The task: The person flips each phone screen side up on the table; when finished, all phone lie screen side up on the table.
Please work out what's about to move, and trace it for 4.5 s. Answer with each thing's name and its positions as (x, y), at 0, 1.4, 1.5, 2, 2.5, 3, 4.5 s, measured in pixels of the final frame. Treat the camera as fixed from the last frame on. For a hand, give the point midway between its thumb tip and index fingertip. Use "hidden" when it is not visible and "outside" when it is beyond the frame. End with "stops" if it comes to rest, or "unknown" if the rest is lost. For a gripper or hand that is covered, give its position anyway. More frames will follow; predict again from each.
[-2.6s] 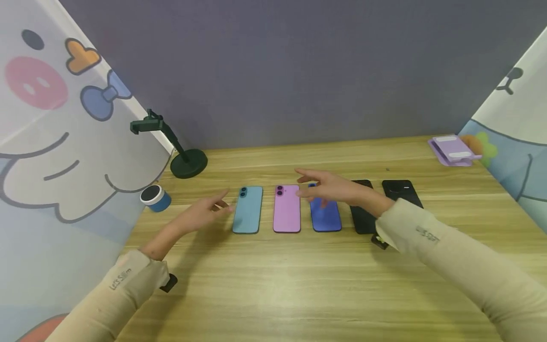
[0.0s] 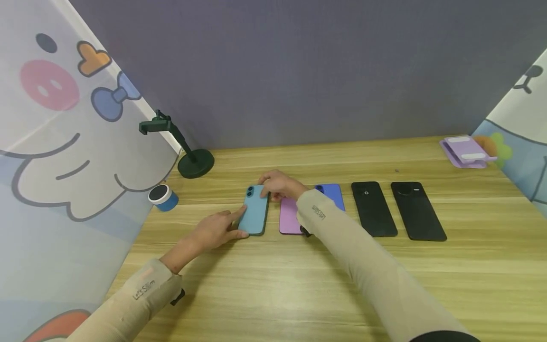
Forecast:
teal phone: (254, 210) (256, 209) (255, 209) (258, 207) (258, 207) (257, 204) (244, 196)
left hand: (244, 224) (246, 224) (249, 223) (264, 224) (265, 222) (261, 216) (231, 195)
right hand: (256, 192) (260, 192) (260, 192) (260, 191) (260, 190) (260, 188) (262, 177)

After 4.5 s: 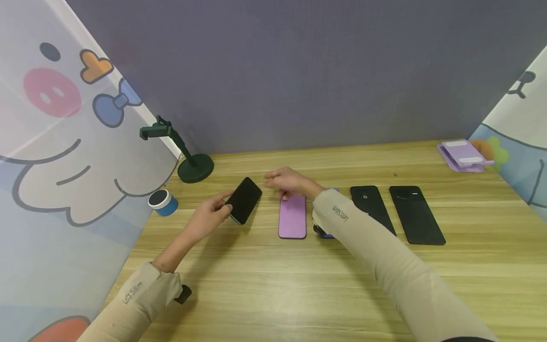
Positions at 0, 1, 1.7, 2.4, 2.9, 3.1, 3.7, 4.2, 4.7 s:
teal phone: (244, 200) (247, 191) (249, 198) (250, 208) (251, 212) stops
left hand: (230, 200) (229, 195) (236, 203) (239, 214) (241, 219) (241, 220) (241, 221) (244, 224) (243, 226)
right hand: (261, 181) (257, 175) (256, 181) (257, 194) (256, 197) stops

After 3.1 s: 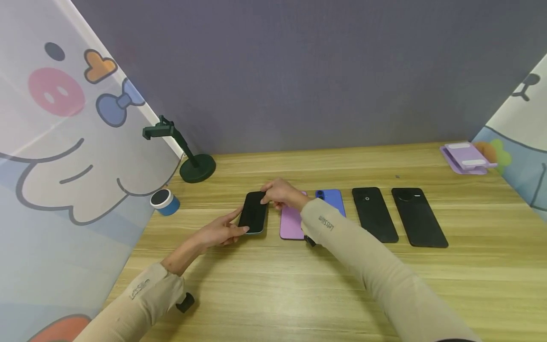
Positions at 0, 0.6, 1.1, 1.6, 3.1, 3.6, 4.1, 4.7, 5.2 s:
left hand: (243, 220) (243, 221) (246, 225) (245, 227) (286, 228) stops
right hand: (258, 198) (257, 200) (259, 201) (259, 201) (298, 195) stops

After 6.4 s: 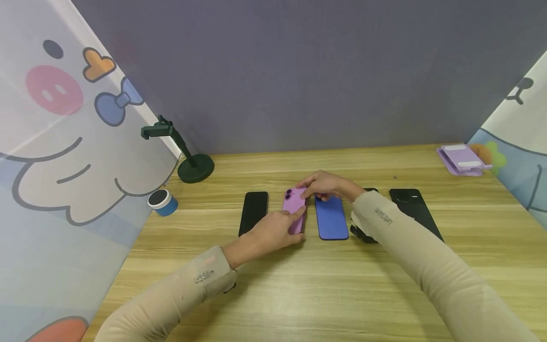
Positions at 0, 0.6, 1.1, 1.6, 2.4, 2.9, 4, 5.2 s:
pink phone: (294, 210) (291, 205) (290, 203) (284, 199) (286, 202) (287, 196) (290, 206) (291, 212)
left hand: (305, 224) (297, 218) (293, 216) (282, 209) (274, 204) (276, 201) (280, 213) (282, 219)
right hand: (298, 194) (296, 187) (295, 184) (294, 180) (300, 187) (296, 182) (296, 192) (297, 198)

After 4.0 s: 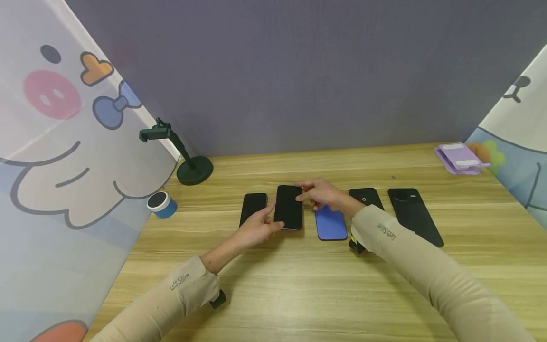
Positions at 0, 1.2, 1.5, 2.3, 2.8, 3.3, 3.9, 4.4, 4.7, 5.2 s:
left hand: (279, 214) (281, 220) (282, 221) (287, 229) (288, 230) (306, 215) (326, 227) stops
right hand: (295, 193) (296, 198) (296, 199) (296, 199) (296, 199) (314, 186) (331, 194) stops

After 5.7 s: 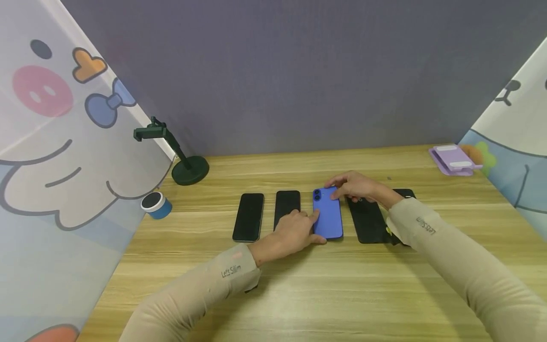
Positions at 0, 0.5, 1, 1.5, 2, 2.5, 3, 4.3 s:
royal blue phone: (327, 213) (328, 214) (328, 215) (328, 213) (328, 213) (325, 209) (325, 205) (318, 199)
left hand: (324, 228) (324, 230) (323, 231) (339, 226) (349, 229) (340, 220) (334, 216) (309, 200)

